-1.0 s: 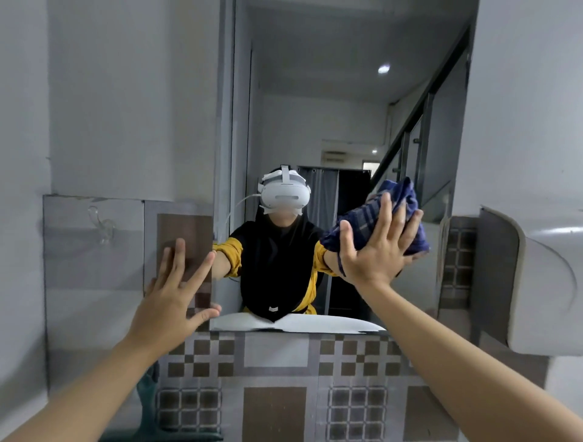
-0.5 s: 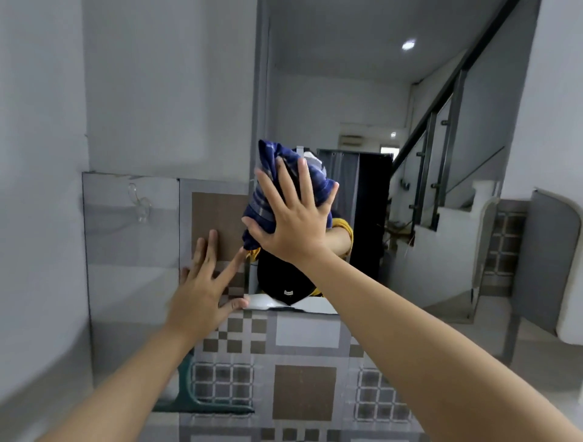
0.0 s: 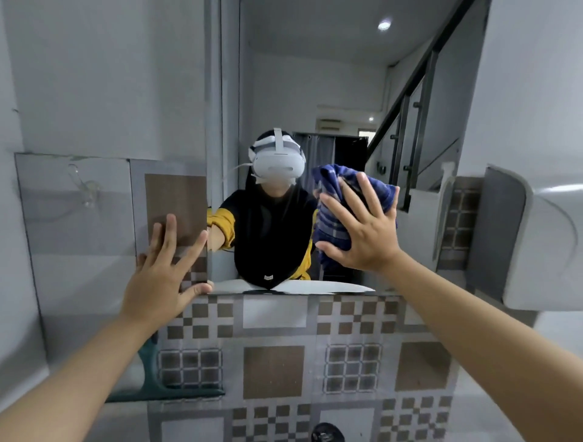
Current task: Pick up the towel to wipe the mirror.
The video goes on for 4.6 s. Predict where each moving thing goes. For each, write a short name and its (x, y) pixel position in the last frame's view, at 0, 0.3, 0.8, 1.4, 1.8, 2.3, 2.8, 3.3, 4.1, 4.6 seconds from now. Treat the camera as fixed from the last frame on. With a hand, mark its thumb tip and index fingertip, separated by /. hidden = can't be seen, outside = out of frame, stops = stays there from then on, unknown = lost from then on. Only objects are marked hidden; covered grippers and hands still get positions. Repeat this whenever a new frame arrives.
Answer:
blue plaid towel: (351, 208) (410, 225) (377, 265) (233, 259) (149, 278) (66, 309) (36, 301) (42, 304) (82, 205) (85, 227)
left hand: (214, 286)/(206, 234) (218, 285)/(206, 232) (218, 285)/(204, 231) (168, 248)/(177, 221) (111, 236)/(123, 239) (60, 252)/(82, 243) (38, 230)/(43, 221) (33, 227)/(34, 218) (60, 167)/(59, 146) (51, 184)/(69, 172)
right hand: (318, 236)/(325, 190) (379, 242)/(400, 205) (345, 277)/(378, 247) (198, 283)/(221, 242) (129, 279)/(136, 239) (80, 296)/(76, 270) (51, 253)/(57, 238) (81, 265)/(54, 247) (76, 166)/(84, 145) (92, 186)/(97, 170)

